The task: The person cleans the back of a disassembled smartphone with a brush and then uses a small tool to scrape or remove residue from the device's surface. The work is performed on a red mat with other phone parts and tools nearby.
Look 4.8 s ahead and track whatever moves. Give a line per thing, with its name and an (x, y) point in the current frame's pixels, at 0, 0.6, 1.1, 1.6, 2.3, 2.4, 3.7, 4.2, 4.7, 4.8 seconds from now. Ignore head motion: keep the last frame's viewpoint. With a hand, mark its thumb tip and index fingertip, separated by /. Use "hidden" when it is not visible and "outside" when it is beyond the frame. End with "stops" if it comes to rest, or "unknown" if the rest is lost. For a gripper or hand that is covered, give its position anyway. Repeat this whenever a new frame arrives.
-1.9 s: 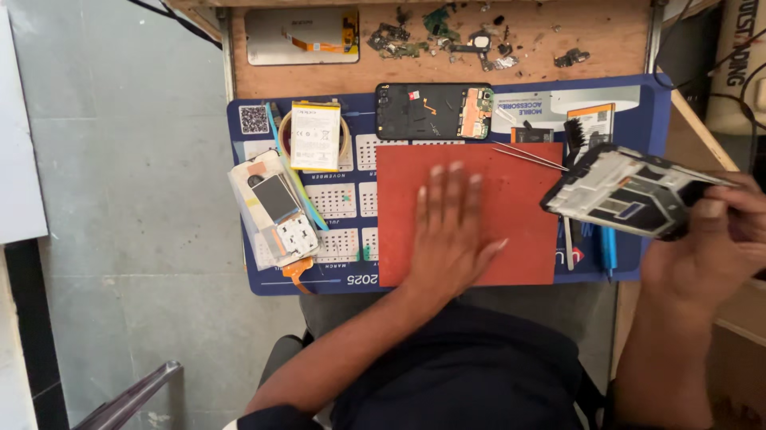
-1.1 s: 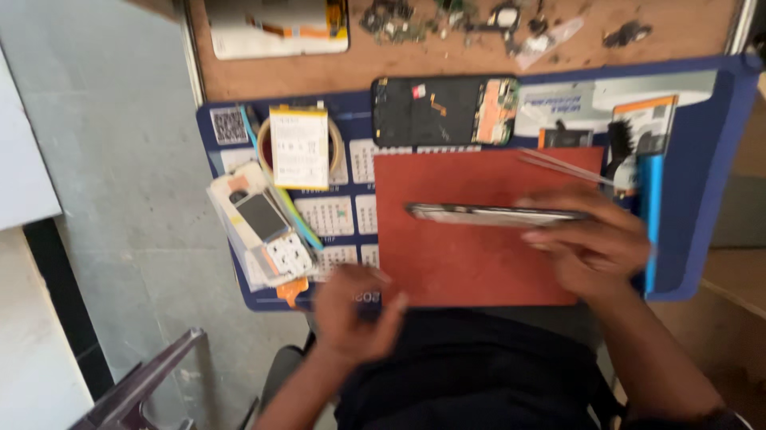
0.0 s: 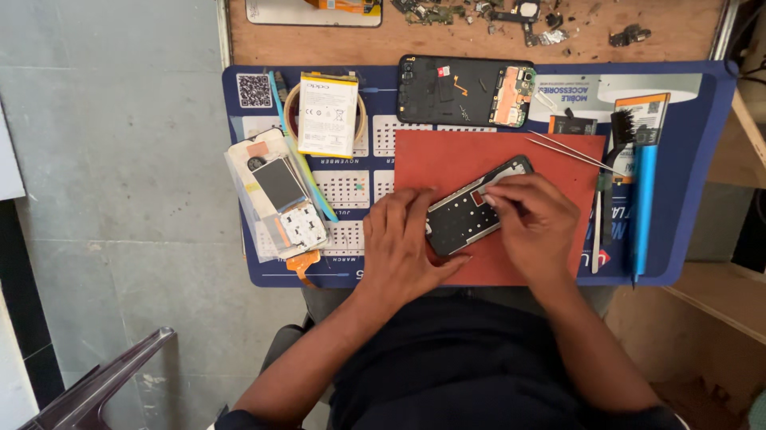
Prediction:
small metal scraping blade: (483, 193) (484, 182) (459, 198) (464, 195) (469, 193) (469, 193) (475, 191) (483, 185) (471, 196) (473, 189)
left hand: (461, 259)/(434, 194) (463, 253)/(438, 199) (463, 253)/(440, 200) (465, 254)/(429, 177) (465, 253)/(430, 181) (466, 255)/(431, 181) (465, 253)/(439, 197) stops
right hand: (489, 192)/(489, 183) (481, 188)/(486, 187) (462, 201)/(466, 198) (462, 202)/(472, 187) (467, 198)/(474, 200) (469, 197)/(476, 201) (477, 192)/(487, 193) (482, 188)/(493, 191) (472, 198)/(481, 198) (475, 192)/(486, 195)

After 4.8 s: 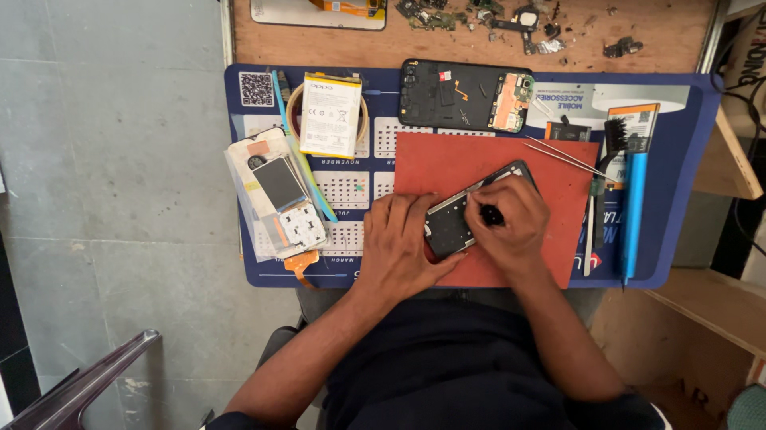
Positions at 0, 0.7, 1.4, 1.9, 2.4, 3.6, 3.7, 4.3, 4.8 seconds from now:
small metal scraping blade: (469, 192) (473, 192) (474, 192) (477, 190) hidden (492, 187) (498, 187) (442, 235) (505, 181)
left hand: (458, 256)/(436, 197) (460, 255)/(436, 195) (459, 255)/(435, 194) (459, 255)/(438, 192) (459, 256)/(434, 192) (460, 257)/(434, 191) (464, 262)/(437, 194) (441, 241)/(443, 235) (418, 213)/(392, 172)
right hand: (470, 196)/(482, 198) (473, 194)/(485, 198) (475, 195)/(486, 199) (476, 193)/(484, 195) (499, 191)/(488, 191) (494, 184)/(500, 186) (505, 185)/(514, 178) (448, 243)/(450, 237) (512, 183)/(513, 165)

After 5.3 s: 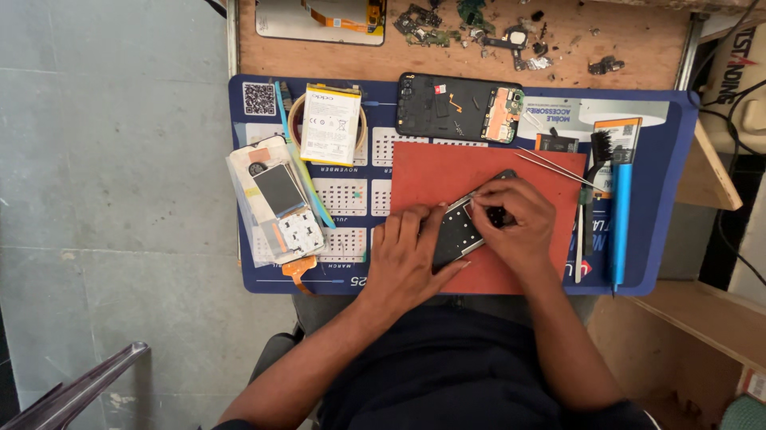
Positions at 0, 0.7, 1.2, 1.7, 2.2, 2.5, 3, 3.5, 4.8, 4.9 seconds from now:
left hand: (464, 265)/(441, 205) (461, 264)/(441, 206) (461, 264)/(441, 206) (461, 264)/(439, 206) (461, 264)/(439, 206) (460, 264)/(439, 205) (460, 264)/(438, 206) (459, 265)/(438, 207) (463, 205)/(457, 203) (465, 203)/(457, 203)

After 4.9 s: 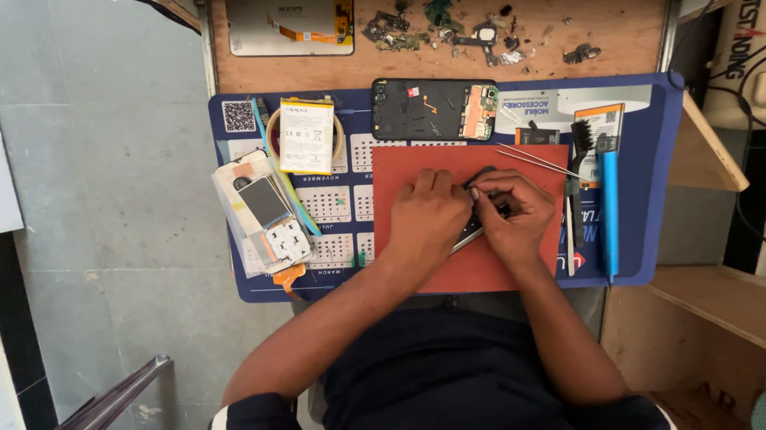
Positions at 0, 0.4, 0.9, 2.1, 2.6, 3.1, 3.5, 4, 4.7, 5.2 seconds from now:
small metal scraping blade: (470, 192) hidden hidden (457, 195) (459, 193) (462, 191) (462, 192) (453, 200) stops
left hand: (456, 201)/(448, 203) (456, 199)/(454, 205) (455, 197)/(450, 197) (460, 264)/(429, 205) (457, 259)/(430, 206) stops
right hand: (476, 189)/(480, 183) (476, 186)/(481, 181) (477, 185)/(480, 178) (460, 198)/(467, 194) (461, 196)/(467, 192) (464, 193)/(470, 188) (463, 196)/(469, 192) (456, 206)/(461, 203) (453, 202)/(459, 198) (450, 205)/(458, 205)

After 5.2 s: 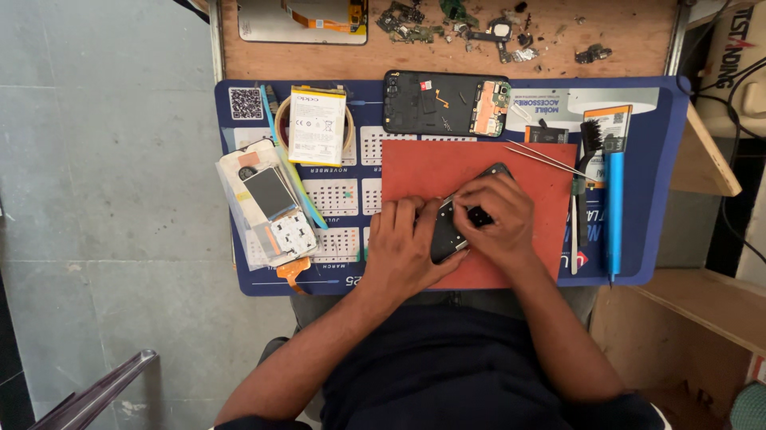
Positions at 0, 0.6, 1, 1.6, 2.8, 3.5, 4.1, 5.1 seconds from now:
small metal scraping blade: (452, 198) (465, 193) hidden hidden (499, 177) (488, 180) hidden (492, 177)
right hand: (455, 201)/(463, 202) (467, 195)/(473, 192) (471, 190)/(480, 193) (480, 186)/(489, 186) (504, 175)/(508, 171) (493, 178)/(498, 176) (509, 171)/(516, 174) (493, 180)/(497, 173)

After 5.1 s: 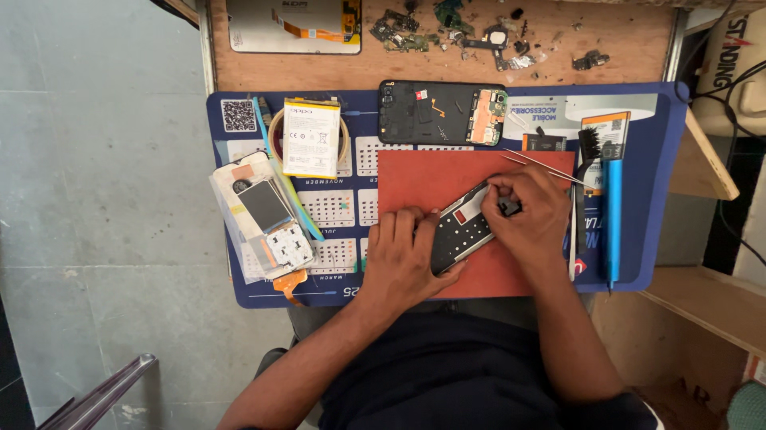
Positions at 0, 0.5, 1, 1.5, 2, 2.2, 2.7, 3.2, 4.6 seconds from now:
right hand: (490, 187)/(495, 180) (477, 195)/(482, 196) (472, 198)/(478, 202) (455, 207)/(462, 208) (465, 198)/(472, 203) (486, 183)/(492, 193) (488, 198)/(476, 194) (484, 195)/(476, 196) (551, 171)/(566, 171)

